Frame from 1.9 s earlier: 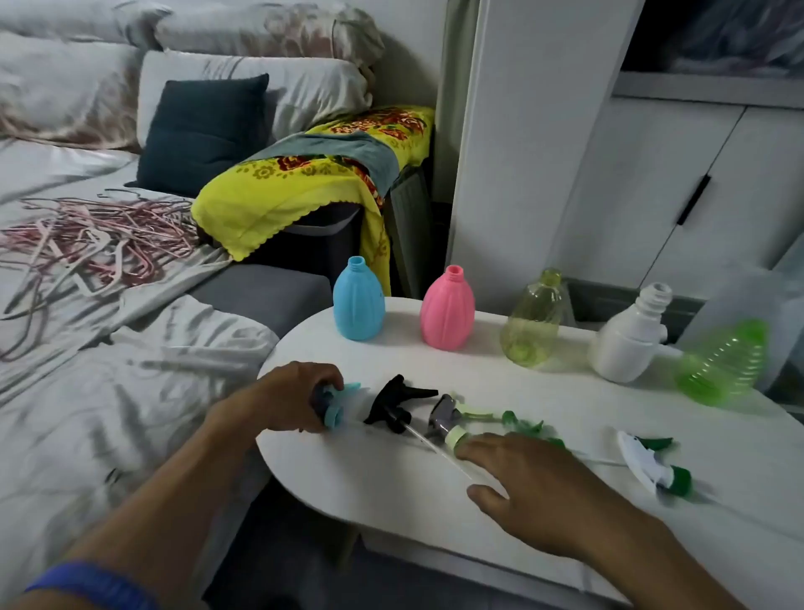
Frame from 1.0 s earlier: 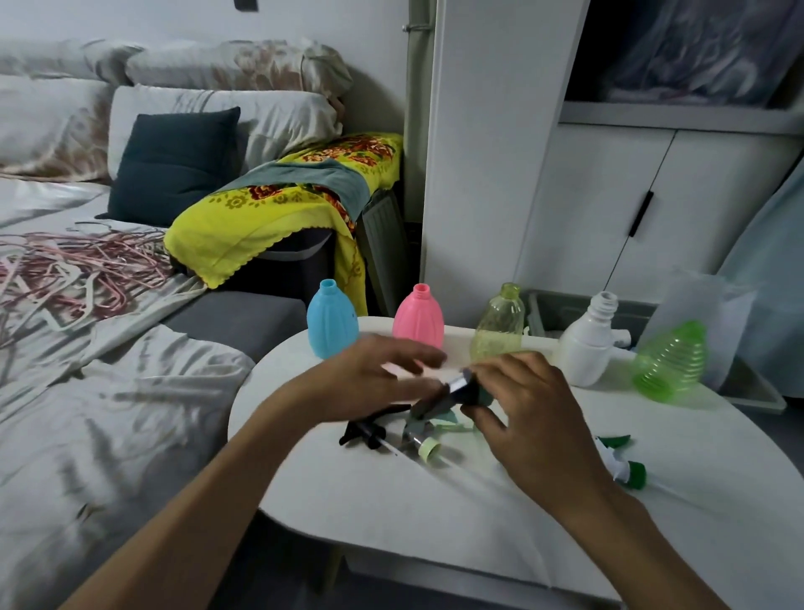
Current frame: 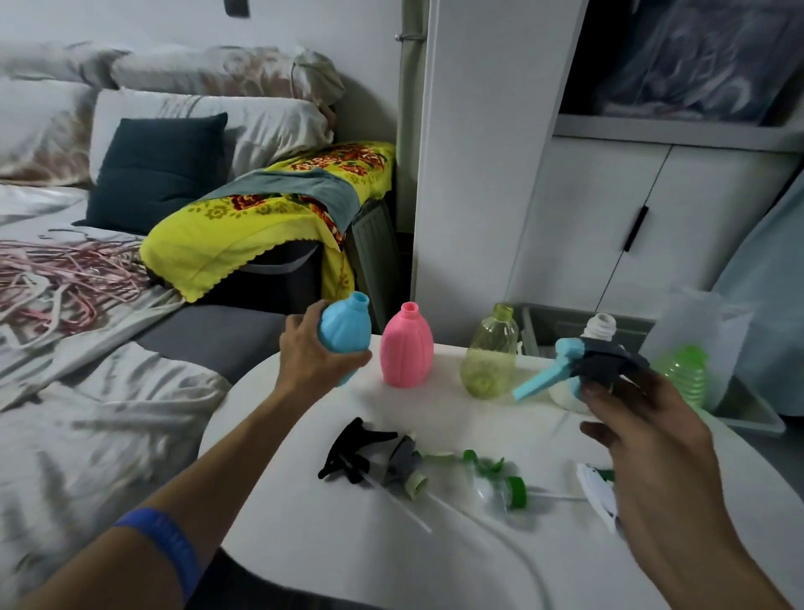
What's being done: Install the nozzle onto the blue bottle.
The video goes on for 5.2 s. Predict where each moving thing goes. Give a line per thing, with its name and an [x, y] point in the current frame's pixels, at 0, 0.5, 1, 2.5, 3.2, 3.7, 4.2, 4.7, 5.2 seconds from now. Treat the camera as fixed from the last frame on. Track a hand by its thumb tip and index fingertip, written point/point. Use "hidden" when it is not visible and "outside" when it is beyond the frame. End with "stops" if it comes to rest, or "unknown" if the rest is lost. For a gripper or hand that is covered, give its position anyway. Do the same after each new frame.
blue ribbed bottle: [343, 332] [419, 427] [462, 438] [447, 457] [470, 471] [539, 519] [530, 552] [519, 488] [495, 452]
gray and blue spray nozzle: [588, 365] [724, 332] [596, 386] [541, 455] [601, 517] [614, 351] [596, 373] [591, 371] [579, 380]
left hand: [374, 359]/[334, 308] [436, 486]/[409, 379] [468, 491]/[448, 376] [442, 511]/[451, 395] [476, 521]/[472, 403] [542, 519]/[531, 441] [541, 584]/[547, 468] [547, 568]/[503, 424] [502, 523]/[469, 394]
right hand: [580, 385]/[598, 352] [683, 370]/[679, 346] [567, 428]/[565, 398] [506, 474]/[505, 439] [562, 427]/[552, 439] [609, 402]/[567, 381] [584, 420]/[551, 400] [559, 410]/[540, 393] [531, 440]/[534, 442]

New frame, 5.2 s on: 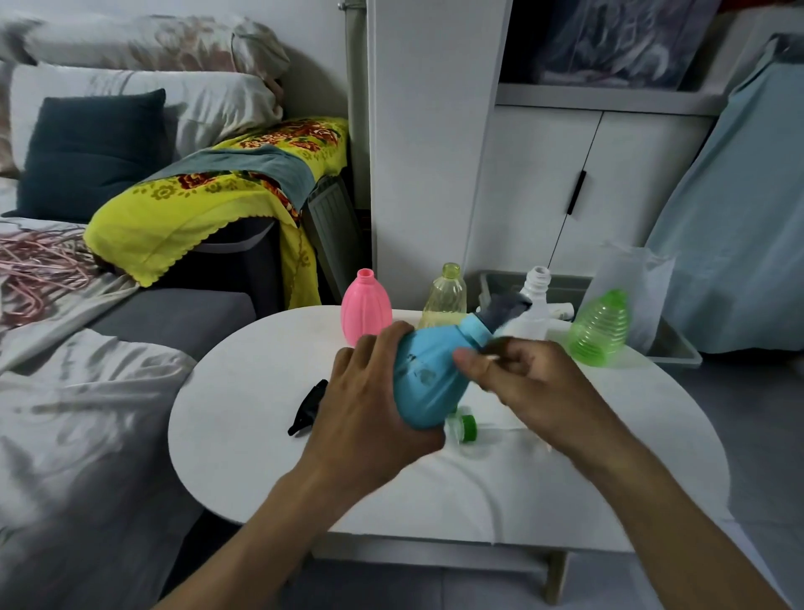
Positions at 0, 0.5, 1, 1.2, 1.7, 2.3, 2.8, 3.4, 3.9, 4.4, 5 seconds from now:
blue ribbed bottle: [430, 374] [427, 387] [424, 384] [418, 387] [413, 390] [437, 374] [430, 379] [437, 372] [436, 374] [433, 375] [432, 399]
gray and blue spray nozzle: [500, 312] [525, 373] [525, 392] [521, 375] [514, 350] [518, 309] [519, 314] [507, 288] [488, 290] [476, 275] [485, 282]
left hand: [444, 437]/[411, 334] [417, 439]/[419, 338] [410, 434]/[418, 336] [411, 442]/[416, 338] [403, 436]/[410, 338] [451, 430]/[419, 328] [460, 437]/[417, 335] [471, 435]/[424, 333] [476, 442]/[428, 337] [465, 442]/[424, 337] [461, 470]/[434, 352]
right hand: [461, 363]/[470, 371] [494, 372]/[495, 353] [499, 345]/[500, 317] [545, 362]/[495, 350] [491, 374]/[484, 368] [488, 345]/[464, 304] [472, 341]/[459, 321] [477, 327]/[457, 307] [468, 330]/[460, 308] [480, 315]/[454, 304] [487, 327]/[466, 304]

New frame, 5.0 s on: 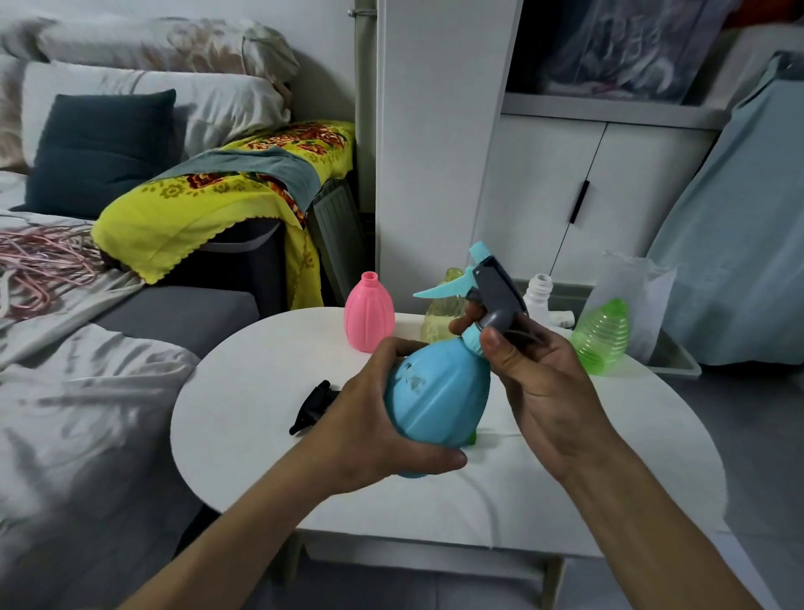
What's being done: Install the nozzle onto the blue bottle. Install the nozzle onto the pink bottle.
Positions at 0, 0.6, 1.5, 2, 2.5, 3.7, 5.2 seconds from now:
blue ribbed bottle: [437, 400] [443, 415] [296, 319] [282, 310] stops
gray and blue spray nozzle: [490, 288] [500, 285] [301, 242] [286, 248] stops
black spray nozzle: [313, 406] [313, 406] [313, 406] [313, 406] [313, 406] [325, 417] [393, 381]
left hand: [463, 471]/[438, 355] [454, 433]/[460, 356] [325, 333]/[285, 291] [297, 322]/[265, 288] [301, 332]/[269, 295] [315, 438]/[330, 411] [380, 379]/[370, 356]
right hand: [492, 331]/[470, 309] [497, 330]/[470, 316] [394, 425]/[389, 386] [376, 444]/[367, 413] [379, 450]/[368, 411] [366, 425]/[366, 402] [413, 395]/[419, 388]

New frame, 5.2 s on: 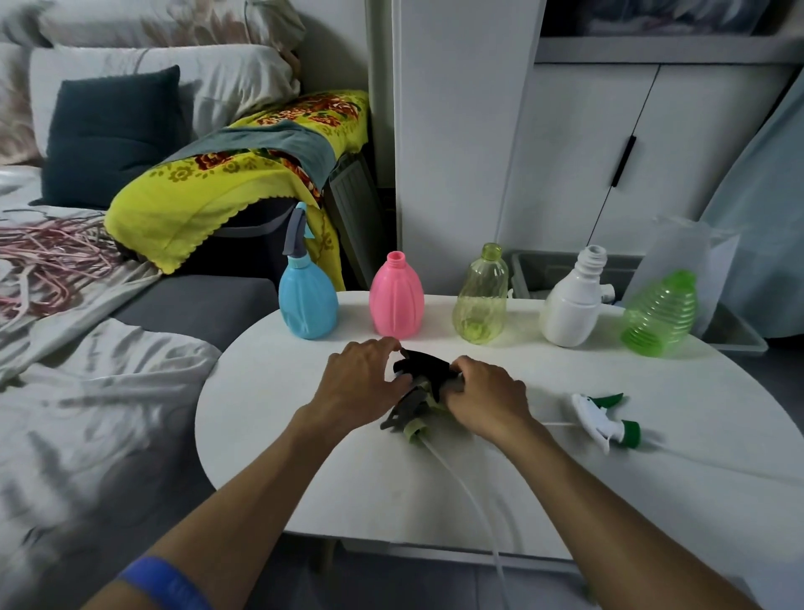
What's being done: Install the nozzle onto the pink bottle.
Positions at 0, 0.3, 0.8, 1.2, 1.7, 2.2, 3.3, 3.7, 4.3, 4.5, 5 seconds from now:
pink ribbed bottle: [396, 297] [396, 297] [396, 297] [396, 297] [396, 291] [416, 295] [439, 332] [451, 339] [448, 340] [445, 345] [447, 347]
black spray nozzle: [427, 371] [437, 373] [456, 330] [564, 302] [583, 316] [626, 284] [572, 309] [565, 306] [549, 325] [542, 346] [555, 365]
left hand: [413, 370]/[400, 345] [420, 368]/[409, 356] [444, 340]/[442, 328] [392, 292]/[366, 273] [428, 314]/[358, 276] [446, 334]/[395, 275] [440, 385]/[432, 282] [448, 394]/[442, 286] [448, 396]/[444, 289] [446, 404]/[444, 295] [444, 403]/[446, 299]
right hand: [450, 386]/[454, 378] [461, 393]/[461, 382] [457, 344]/[449, 320] [553, 292]/[548, 297] [571, 311]/[570, 317] [587, 313]/[604, 280] [525, 351]/[571, 252] [522, 352]/[571, 254] [505, 367]/[534, 271] [512, 367]/[519, 334] [516, 375]/[524, 362]

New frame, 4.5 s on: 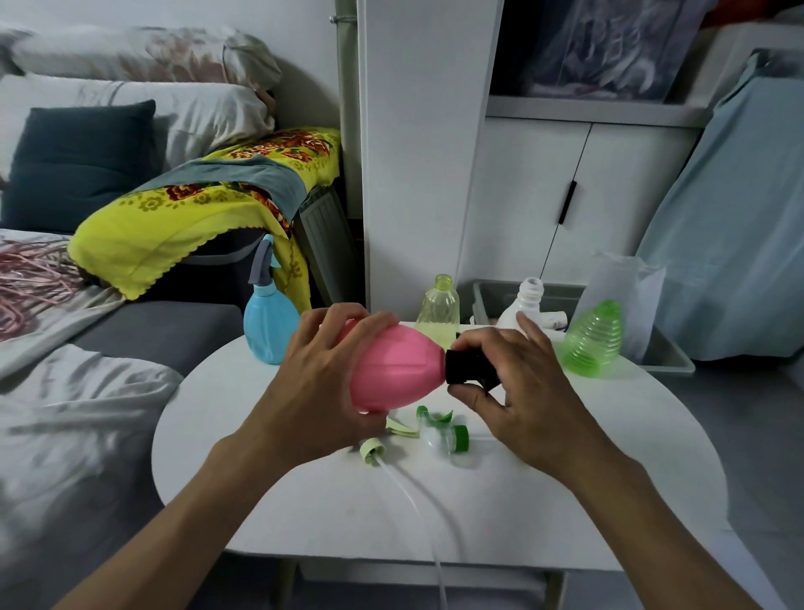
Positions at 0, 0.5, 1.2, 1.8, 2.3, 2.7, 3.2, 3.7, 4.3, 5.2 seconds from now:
pink ribbed bottle: [392, 366] [394, 367] [435, 391] [444, 393] [471, 447] [476, 427] [478, 420] [420, 375] [358, 325] [360, 325]
black spray nozzle: [475, 366] [482, 382] [517, 280] [528, 280] [550, 317] [546, 312] [540, 327] [426, 284] [349, 266] [361, 269]
gray and pale green spray nozzle: [372, 445] [372, 445] [372, 445] [372, 445] [372, 445] [372, 445] [372, 445] [372, 445] [372, 445] [364, 428]
left hand: [393, 420]/[391, 321] [392, 419]/[393, 324] [413, 389]/[436, 358] [418, 387]/[450, 371] [462, 493]/[488, 403] [489, 492]/[478, 371] [517, 495]/[476, 367] [441, 406]/[415, 337] [383, 342]/[338, 298] [326, 369]/[311, 348]
right hand: [449, 384]/[456, 356] [447, 390]/[457, 379] [498, 326]/[478, 311] [518, 311]/[485, 307] [506, 337]/[512, 373] [493, 326]/[516, 369] [487, 327]/[492, 357] [389, 364]/[413, 333] [409, 351]/[424, 321] [356, 432]/[376, 421]

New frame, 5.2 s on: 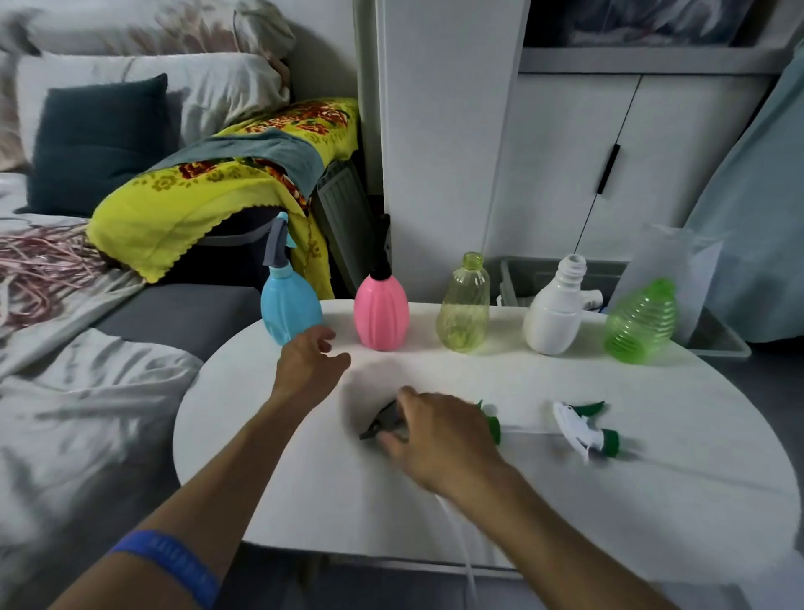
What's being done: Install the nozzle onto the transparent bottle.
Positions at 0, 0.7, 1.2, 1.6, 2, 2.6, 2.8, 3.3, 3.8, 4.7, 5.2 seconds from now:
transparent yellowish bottle: [464, 304] [464, 304] [473, 298] [473, 315] [400, 380] [395, 383] [402, 373] [402, 381] [400, 389] [423, 389] [425, 385]
gray and pale green spray nozzle: [387, 420] [486, 315] [624, 252] [647, 236] [712, 221] [580, 260] [526, 297] [497, 332] [509, 373] [523, 380] [525, 380]
left hand: [346, 356]/[331, 333] [391, 341]/[391, 316] [489, 314]/[449, 281] [486, 342]/[445, 293] [411, 417]/[389, 338] [417, 415]/[391, 338] [422, 413]/[398, 331] [408, 420]/[398, 341] [406, 430]/[403, 343] [417, 426]/[421, 340] [416, 419]/[418, 338]
right hand: [379, 426]/[400, 414] [480, 329]/[507, 336] [606, 291]/[653, 249] [631, 272]/[657, 247] [673, 269]/[676, 244] [550, 303]/[568, 282] [500, 332]/[510, 297] [463, 346]/[504, 309] [473, 394]/[471, 358] [482, 393]/[487, 365] [478, 387]/[484, 337]

